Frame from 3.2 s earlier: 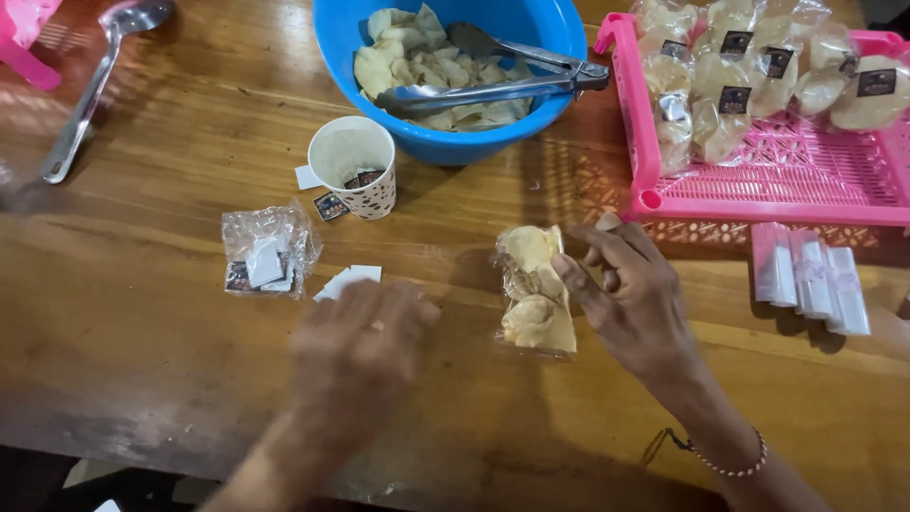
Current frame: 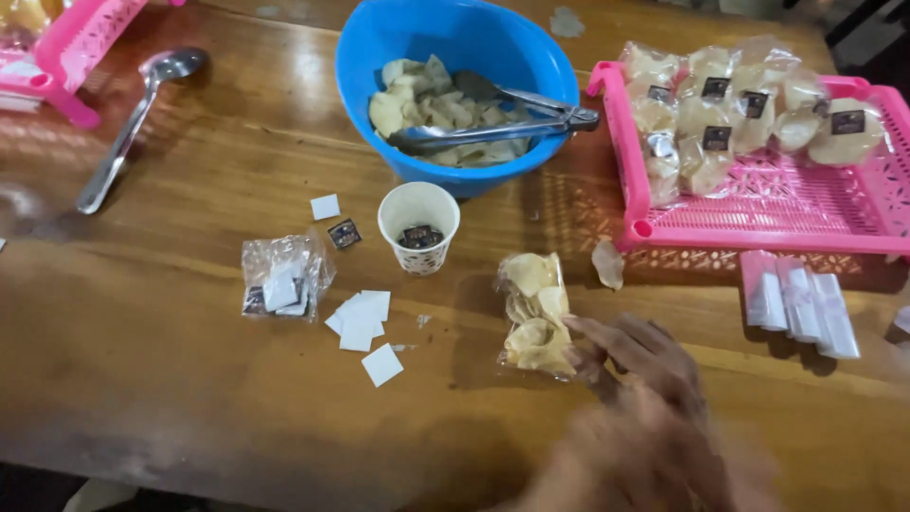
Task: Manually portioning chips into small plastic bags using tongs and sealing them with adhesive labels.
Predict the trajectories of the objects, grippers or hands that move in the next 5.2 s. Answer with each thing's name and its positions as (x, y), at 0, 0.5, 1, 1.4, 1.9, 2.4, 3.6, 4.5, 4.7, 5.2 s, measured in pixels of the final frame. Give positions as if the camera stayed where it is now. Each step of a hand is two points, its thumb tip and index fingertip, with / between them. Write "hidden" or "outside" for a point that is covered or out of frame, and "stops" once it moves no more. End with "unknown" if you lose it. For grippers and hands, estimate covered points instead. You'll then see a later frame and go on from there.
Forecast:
small black sticker label: (344, 235) (344, 235) (344, 235) (344, 235) (343, 231) (335, 262) (334, 277) (332, 261) (364, 292) (489, 356)
left hand: (556, 423)/(644, 398) (458, 296)/(573, 251) (410, 287)/(425, 286) (336, 242)/(350, 211) (337, 243)/(346, 216) (319, 238)/(340, 232) (342, 277)/(344, 231) (309, 259)/(322, 243) (351, 275)/(349, 281) (482, 349)/(482, 349)
right hand: (576, 356)/(570, 313) (612, 325)/(622, 343) (596, 325)/(593, 299) (585, 330)/(581, 303) (573, 335)/(570, 311) (567, 339)/(563, 313) (565, 342)/(566, 314) (562, 342)/(558, 319) (542, 358)/(541, 337) (501, 367)/(509, 354)

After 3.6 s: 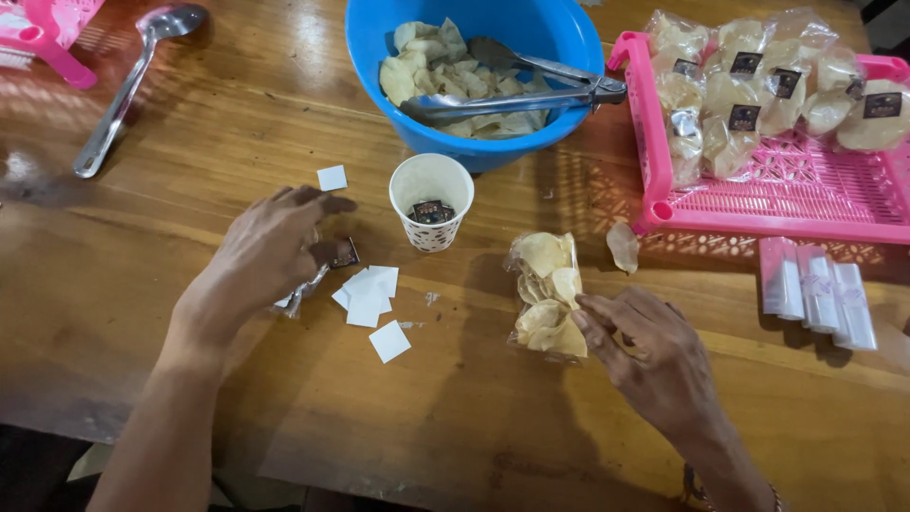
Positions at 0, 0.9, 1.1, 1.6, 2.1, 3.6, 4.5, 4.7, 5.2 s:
small black sticker label: (343, 252) (343, 235) (376, 268) (505, 337) (520, 340) (565, 284) stops
left hand: (352, 252)/(354, 204) (319, 232)/(332, 216) (364, 250)/(361, 256) (500, 330)/(500, 330) (513, 343)/(510, 338) (557, 288)/(549, 296) (551, 292)/(545, 301) stops
right hand: (580, 326)/(581, 297) (578, 325)/(574, 302) (560, 341)/(560, 320) (517, 349)/(527, 336) (526, 345)/(534, 341) (584, 297)/(580, 302) (576, 288)/(577, 284) (572, 289)/(575, 287) (569, 289)/(571, 291)

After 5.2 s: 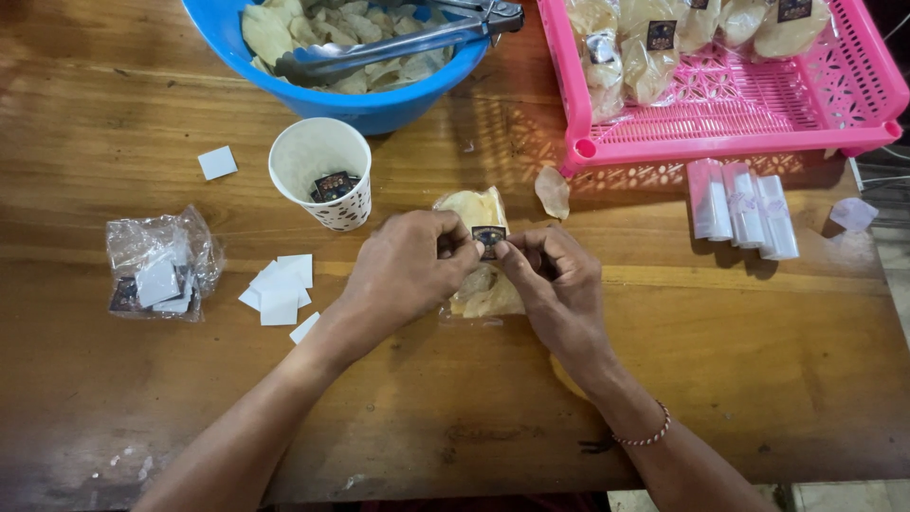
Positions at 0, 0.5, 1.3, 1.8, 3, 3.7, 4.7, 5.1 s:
clear bag filled with chips: (479, 256) (479, 255) (478, 253) (481, 262) (506, 264) (753, 28) (704, 51) (703, 58)
small black sticker label: (489, 242) (487, 243) (489, 242) (488, 249) (516, 288) (758, 34) (717, 35) (717, 40)
left hand: (477, 250)/(471, 261) (469, 248)/(457, 259) (470, 218)/(431, 160) (468, 235)/(448, 200) (492, 281)/(477, 186) (497, 296)/(500, 230) (482, 325)/(489, 275) (482, 334)/(490, 287)
right hand: (496, 246)/(499, 247) (499, 251)/(515, 224) (519, 217)/(525, 195) (483, 209)/(489, 199) (510, 258)/(503, 237) (769, 7)/(773, 26) (703, 82)/(714, 92) (652, 175)/(659, 162)

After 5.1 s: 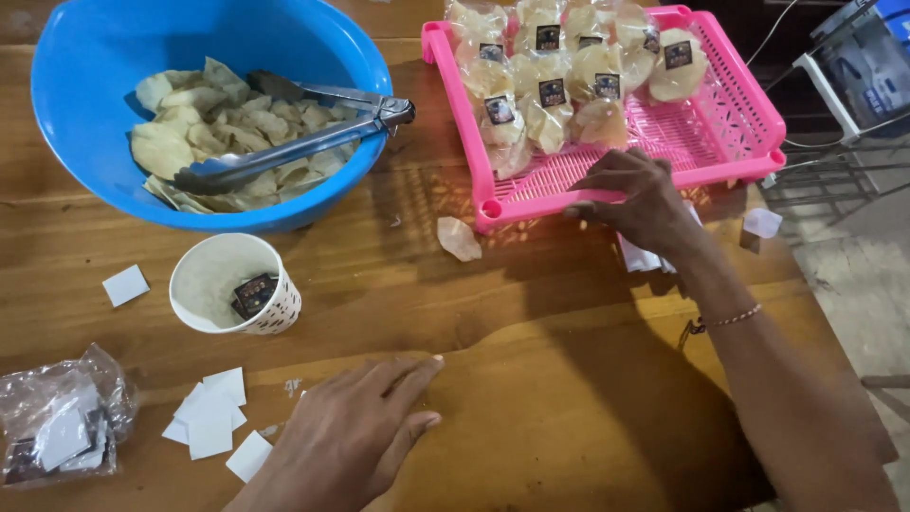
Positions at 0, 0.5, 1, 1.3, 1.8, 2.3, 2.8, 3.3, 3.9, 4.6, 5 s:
empty clear plastic bag: hidden hidden hidden hidden hidden hidden (679, 226) (681, 222) (610, 237) (542, 295) (536, 284)
left hand: (433, 416)/(435, 363) (433, 406)/(432, 361) (480, 421)/(481, 386) (500, 428)/(494, 410) (490, 425)/(477, 413) (490, 426)/(478, 414) (487, 422)/(474, 416) (490, 422)/(477, 412) (554, 373)/(534, 295) (523, 295)/(548, 253) (493, 293)/(516, 243)
right hand: (576, 217)/(580, 201) (574, 211)/(583, 182) (625, 243)/(640, 223) (619, 240)/(631, 237) (627, 240)/(634, 229) (644, 225)/(648, 235) (672, 206)/(680, 208) (711, 190)/(695, 223) (670, 208)/(650, 234) (603, 257)/(523, 261) (585, 302)/(563, 267)

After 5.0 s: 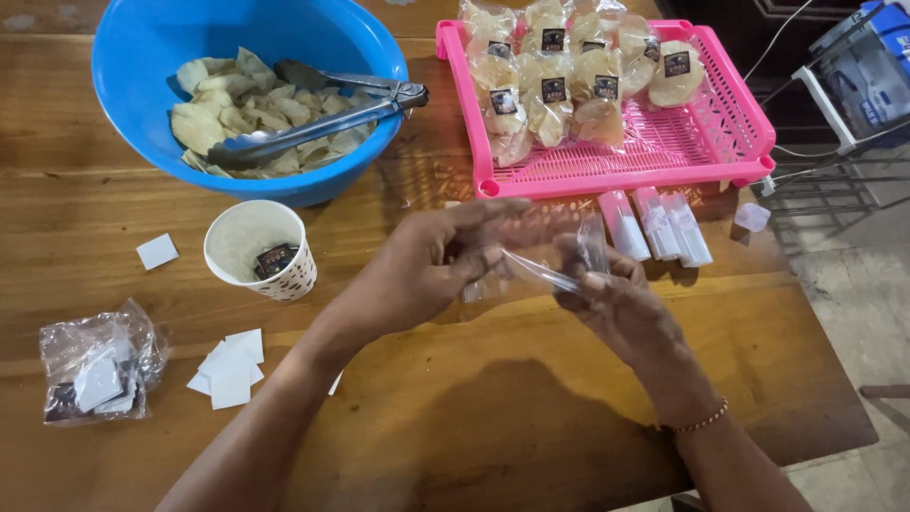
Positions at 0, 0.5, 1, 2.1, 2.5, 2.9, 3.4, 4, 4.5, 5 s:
empty clear plastic bag: (537, 259) (543, 250) (524, 236) (528, 238) (520, 234) (482, 251) (512, 232) (509, 213) (454, 213) (499, 199)
left hand: (497, 260)/(520, 216) (471, 233)/(485, 223) (454, 197)/(456, 217) (444, 196)/(455, 202) (460, 204)/(441, 224) (483, 217)/(414, 236) (527, 267)/(489, 269) (509, 186)/(494, 219) (446, 138)/(454, 159) (440, 238)/(473, 185)
right hand: (582, 279)/(563, 249) (613, 261)/(593, 205) (617, 243)/(610, 246) (650, 227)/(641, 221) (638, 226)/(629, 227) (636, 229)/(643, 213) (514, 262)/(513, 267) (496, 160)/(508, 192) (498, 181)/(524, 203) (508, 168)/(507, 165)

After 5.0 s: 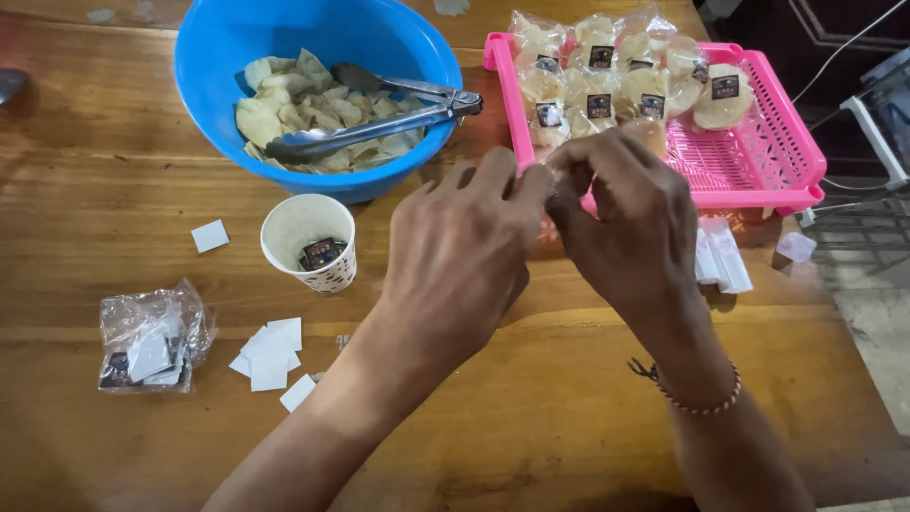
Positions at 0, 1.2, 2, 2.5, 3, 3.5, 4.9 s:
empty clear plastic bag: (547, 206) (523, 171) (531, 162) (516, 191) (519, 183) (526, 174) (511, 187)
left hand: (485, 241)/(524, 191) (509, 161)/(515, 132) (500, 135)/(505, 148) (489, 120)/(500, 173) (518, 144)/(510, 184) (528, 204)/(531, 105) (455, 157)/(472, 161)
right hand: (559, 177)/(559, 174) (546, 162)/(539, 145) (578, 155)/(570, 183) (570, 190)/(557, 151) (537, 172)/(555, 137) (566, 168)/(572, 162) (535, 180)/(529, 154)

